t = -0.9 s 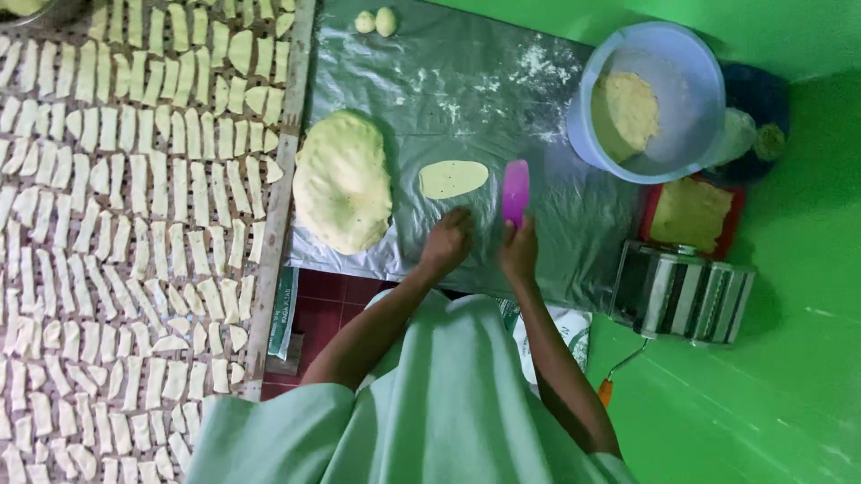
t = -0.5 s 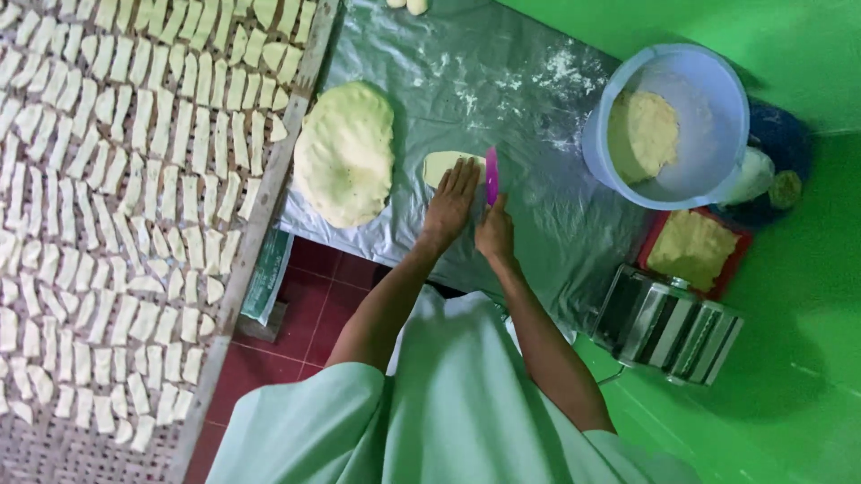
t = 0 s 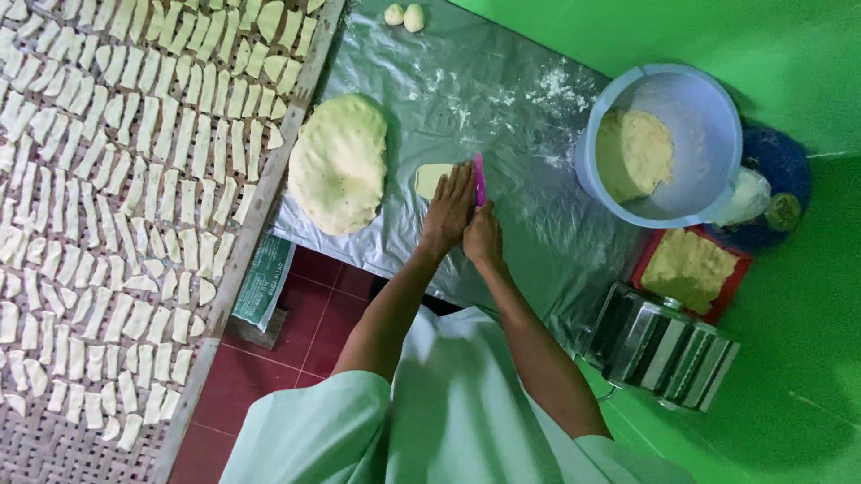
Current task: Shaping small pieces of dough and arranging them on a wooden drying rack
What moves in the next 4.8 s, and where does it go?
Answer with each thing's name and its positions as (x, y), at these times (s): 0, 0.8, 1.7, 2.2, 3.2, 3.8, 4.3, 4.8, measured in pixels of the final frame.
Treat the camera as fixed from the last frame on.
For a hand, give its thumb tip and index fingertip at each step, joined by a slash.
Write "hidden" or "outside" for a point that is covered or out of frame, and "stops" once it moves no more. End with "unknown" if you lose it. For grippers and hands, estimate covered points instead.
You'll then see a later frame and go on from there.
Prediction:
pink plastic knife: (480, 186) (481, 180) (480, 214) (490, 209) (474, 187) (472, 190) (477, 189) (481, 180)
left hand: (474, 205)/(476, 170) (483, 200)/(479, 158) (449, 223)/(457, 196) (451, 214)/(460, 187) (474, 200)/(473, 164) (471, 196)/(473, 161) (445, 175)/(451, 148) (458, 186)/(457, 151)
right hand: (477, 211)/(481, 207) (475, 207)/(479, 205) (474, 246)/(485, 236) (481, 240)/(486, 234) (466, 223)/(475, 208) (466, 228)/(474, 212) (466, 227)/(476, 211) (469, 219)/(480, 203)

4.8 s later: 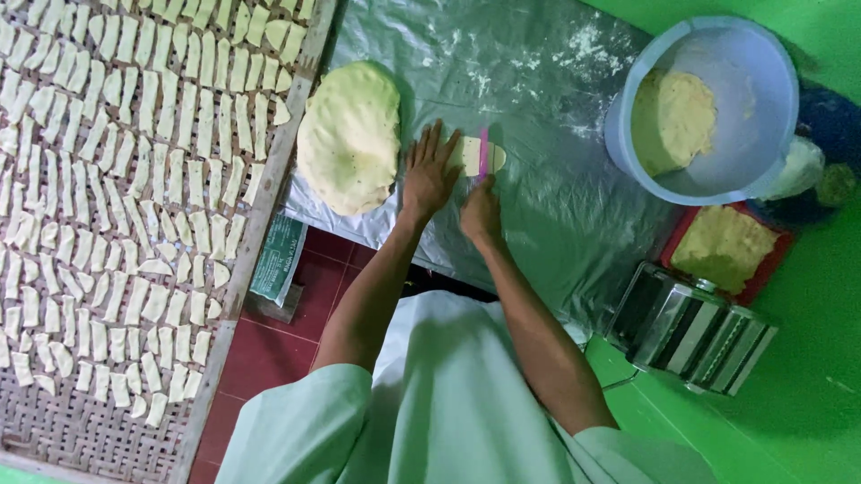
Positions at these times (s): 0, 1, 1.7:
right hand: (473, 201)/(483, 184) (472, 189)/(480, 176) (465, 180)/(470, 176)

